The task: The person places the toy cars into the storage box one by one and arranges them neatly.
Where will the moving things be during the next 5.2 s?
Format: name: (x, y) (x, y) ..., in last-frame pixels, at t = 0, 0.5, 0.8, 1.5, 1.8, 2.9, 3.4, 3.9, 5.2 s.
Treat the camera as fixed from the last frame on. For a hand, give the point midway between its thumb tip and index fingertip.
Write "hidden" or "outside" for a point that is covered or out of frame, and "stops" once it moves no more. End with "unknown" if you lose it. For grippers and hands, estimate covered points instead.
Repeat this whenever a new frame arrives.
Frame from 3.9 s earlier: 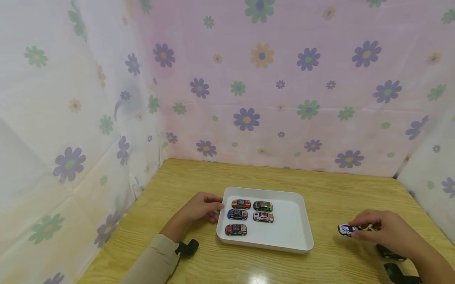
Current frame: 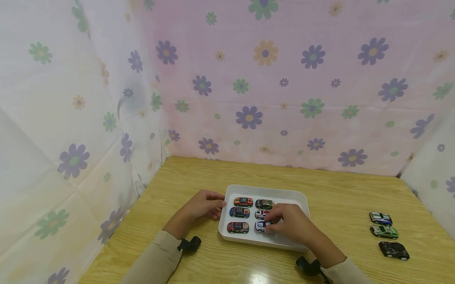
right hand: (259, 226) (259, 228) (259, 228) (260, 226) (270, 219) (330, 193) (351, 193) (365, 194) (374, 212)

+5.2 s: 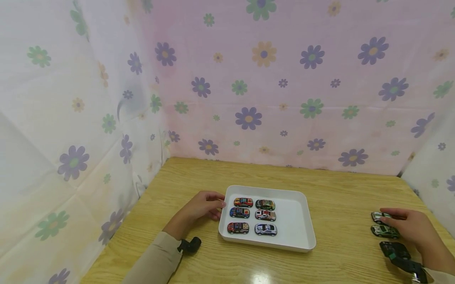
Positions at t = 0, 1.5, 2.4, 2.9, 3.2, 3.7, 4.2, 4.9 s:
white, green and blue toy car: (382, 218) (377, 207) (360, 195) (341, 192) (330, 188) (311, 190) (297, 196) (288, 193)
right hand: (375, 213) (371, 201) (353, 192) (335, 189) (325, 186) (306, 188) (292, 194) (285, 192)

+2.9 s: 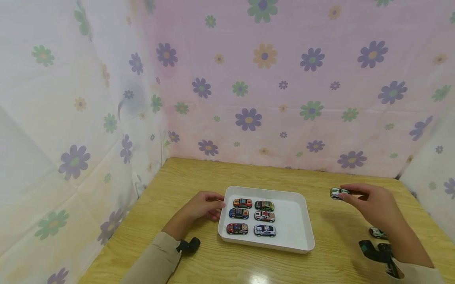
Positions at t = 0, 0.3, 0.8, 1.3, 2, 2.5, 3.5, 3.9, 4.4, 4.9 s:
white, green and blue toy car: (340, 193) (329, 190) (310, 191) (297, 197) (287, 194) (285, 200) (289, 206) stops
right hand: (334, 191) (324, 187) (305, 189) (292, 195) (284, 193) (281, 199) (283, 202) stops

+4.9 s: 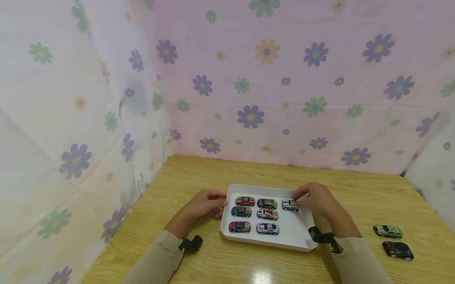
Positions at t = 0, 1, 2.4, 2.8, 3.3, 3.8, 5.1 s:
right hand: (288, 203) (292, 200) (355, 202) (380, 205) (388, 218) (385, 227) (387, 227)

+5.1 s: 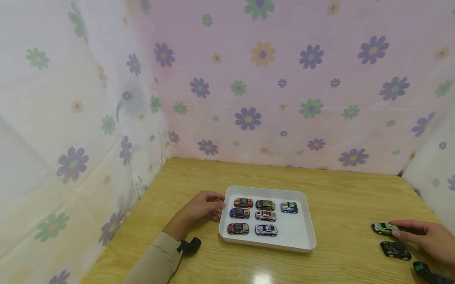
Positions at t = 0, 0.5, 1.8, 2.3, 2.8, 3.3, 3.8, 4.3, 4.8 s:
light green toy car: (385, 229) (386, 225) (378, 217) (368, 210) (354, 208) (344, 206) (331, 205) (318, 205) (303, 209)
right hand: (385, 227) (387, 223) (379, 213) (367, 208) (353, 207) (342, 205) (329, 203) (316, 204) (302, 210)

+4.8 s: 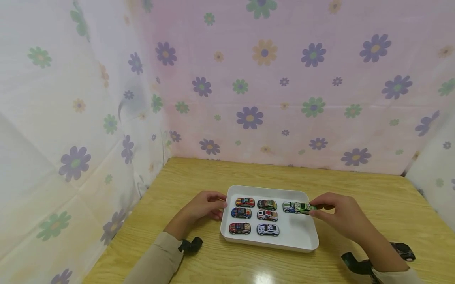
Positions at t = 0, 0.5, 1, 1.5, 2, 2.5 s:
light green toy car: (305, 208) (297, 211) (293, 217) stops
right hand: (304, 209) (295, 212) (291, 217) stops

